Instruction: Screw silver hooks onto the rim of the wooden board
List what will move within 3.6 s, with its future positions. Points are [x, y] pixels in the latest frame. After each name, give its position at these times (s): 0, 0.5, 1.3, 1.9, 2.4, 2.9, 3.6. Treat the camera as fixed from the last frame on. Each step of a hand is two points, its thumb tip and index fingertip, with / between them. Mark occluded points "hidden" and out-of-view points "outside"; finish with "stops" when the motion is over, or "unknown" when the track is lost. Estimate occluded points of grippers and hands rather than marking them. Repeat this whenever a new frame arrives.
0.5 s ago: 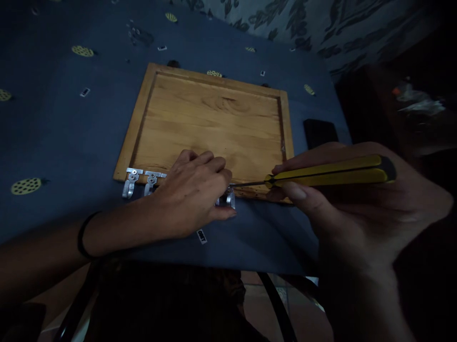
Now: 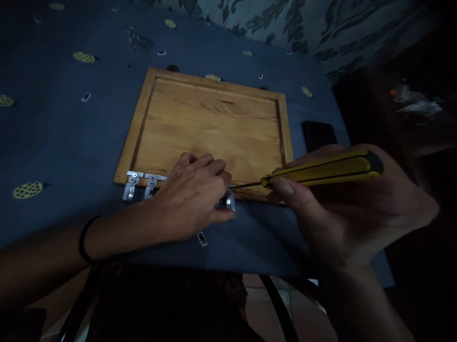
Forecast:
yellow and black screwdriver: [312, 174] [315, 175] [321, 177] [318, 180] [313, 182] [336, 179] [317, 177]

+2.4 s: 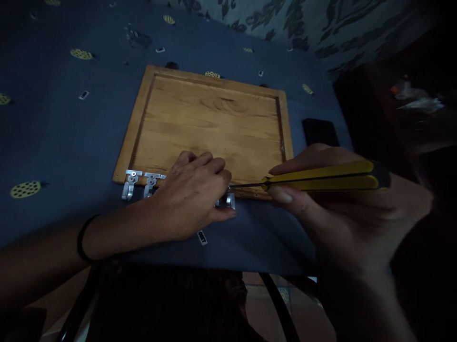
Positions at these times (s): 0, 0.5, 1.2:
yellow and black screwdriver: [314, 180] [337, 177] [318, 175]
right hand: [263, 179]/[266, 188] [279, 178]/[292, 184] [269, 181]/[282, 197]

